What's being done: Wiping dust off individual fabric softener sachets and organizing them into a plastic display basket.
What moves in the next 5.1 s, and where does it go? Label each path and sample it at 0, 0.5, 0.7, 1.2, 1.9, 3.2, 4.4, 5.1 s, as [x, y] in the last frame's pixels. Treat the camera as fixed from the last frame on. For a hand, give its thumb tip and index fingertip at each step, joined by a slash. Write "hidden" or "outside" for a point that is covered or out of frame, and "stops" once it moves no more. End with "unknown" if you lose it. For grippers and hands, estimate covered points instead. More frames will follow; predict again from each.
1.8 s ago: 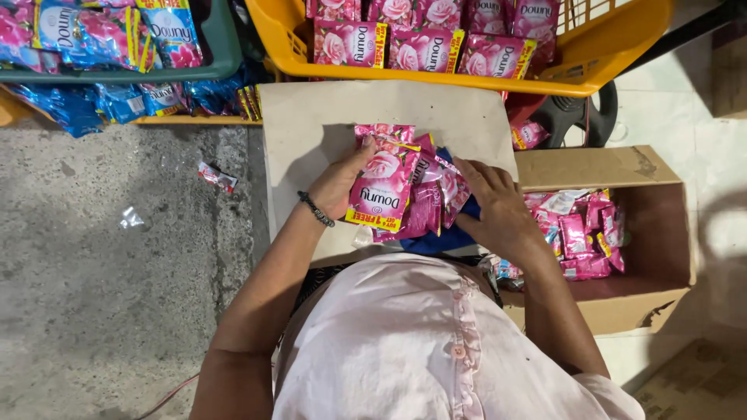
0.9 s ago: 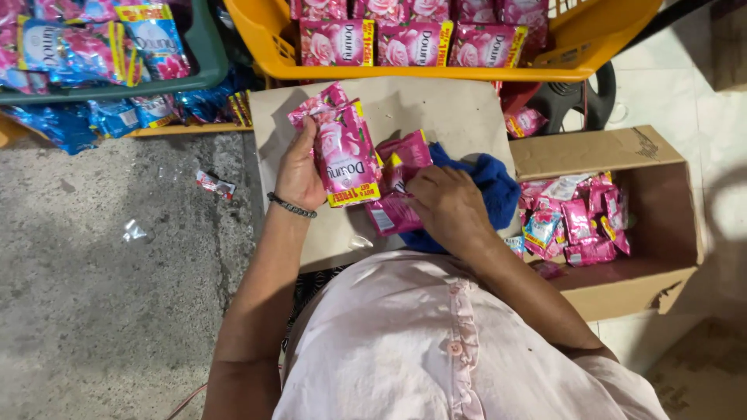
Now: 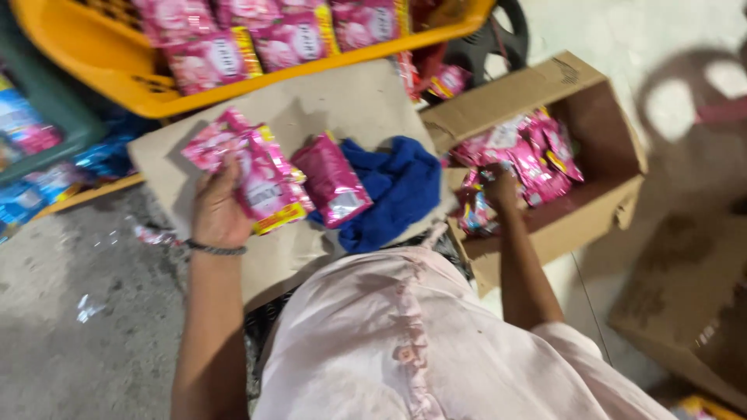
blue cloth: [391, 190] [391, 190] [391, 190] [367, 223] [417, 271] [215, 160] [317, 213] [328, 230]
pink Downy sachet: [222, 146] [236, 150] [236, 155] [228, 149] [202, 174] [272, 210] [300, 171] [317, 190]
pink Downy sachet pair: [268, 184] [251, 199] [240, 216] [238, 235] [166, 357] stops
pink sachet with barcode: [331, 180] [331, 180] [315, 189] [307, 302] stops
left hand: [229, 161]/[230, 153] [233, 165]/[243, 158] [257, 171]/[249, 161] [220, 162]/[233, 152] [135, 180]/[188, 140] [204, 184]/[251, 152] [276, 166]/[201, 111] [244, 148]/[267, 165]
right hand: [480, 175]/[484, 167] [339, 187]/[337, 175] [319, 245]/[300, 191] [378, 244]/[361, 174] [480, 261]/[442, 218] [263, 180]/[238, 162] [320, 169]/[318, 144] [324, 191]/[314, 164]

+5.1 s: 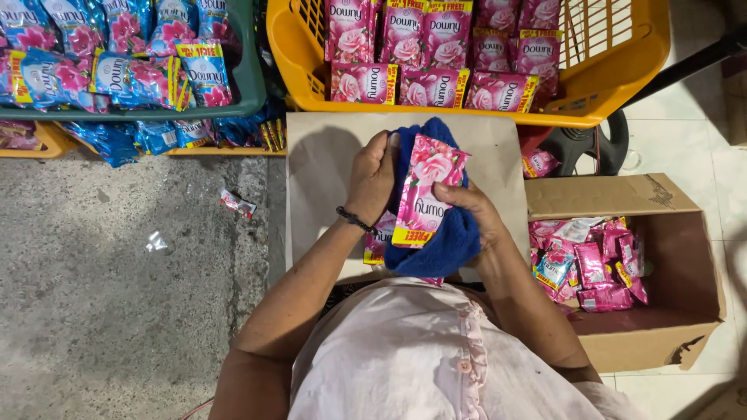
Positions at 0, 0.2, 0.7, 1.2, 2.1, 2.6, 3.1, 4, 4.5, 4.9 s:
blue cloth: [441, 222] [437, 222] [439, 182] [446, 196] [459, 172] [433, 201] [429, 198] [445, 172] [435, 185] [429, 190]
pink Downy sachet: [428, 191] [420, 194] [446, 144] [422, 156] [405, 163] [403, 169] [461, 135] [416, 124] [414, 130] [398, 128]
left hand: [397, 135]/[406, 155] [386, 126]/[395, 158] [396, 177]/[388, 171] [392, 156]/[381, 151] [392, 137]/[393, 124] [409, 125]/[416, 111] [415, 144]/[422, 145] [419, 161]/[421, 143] [389, 140]/[407, 137] [360, 135]/[375, 113]
right hand: [438, 193]/[432, 170] [431, 195]/[427, 170] [456, 162]/[456, 147] [487, 158]/[460, 148] [529, 140]/[470, 131] [445, 186]/[445, 171] [447, 175]/[441, 167] [449, 153]/[447, 139] [434, 165]/[439, 148] [439, 167]/[440, 157]

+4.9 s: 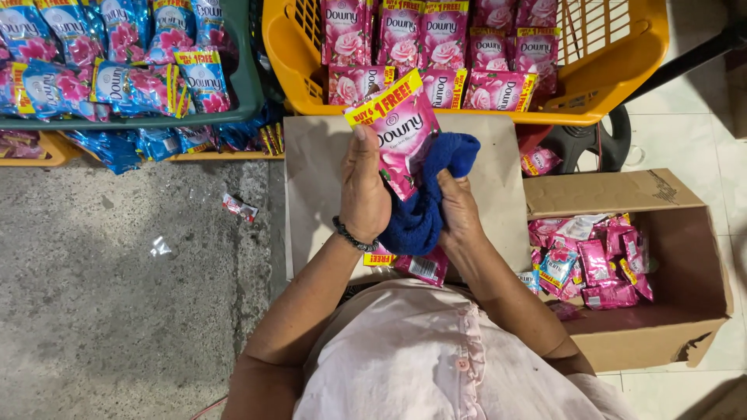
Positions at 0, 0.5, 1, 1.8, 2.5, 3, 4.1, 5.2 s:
blue cloth: [430, 192] [438, 172] [424, 187] [449, 180] [530, 122] [452, 164] [474, 161] [477, 192]
pink Downy sachet: [397, 132] [378, 113] [395, 126] [426, 158] [433, 178] [418, 199] [423, 178] [443, 176]
left hand: [359, 140]/[374, 118] [335, 117]/[354, 90] [349, 133]/[366, 114] [408, 136]/[421, 150] [417, 156]/[423, 168] [417, 172]/[422, 179] [426, 154]/[417, 134] [449, 152]/[441, 149]
right hand: [439, 170]/[439, 159] [434, 163]/[437, 151] [418, 174]/[430, 157] [441, 178]/[448, 164] [467, 168]/[473, 143] [444, 187]/[450, 170] [460, 175]/[462, 167] [467, 207]/[473, 196]

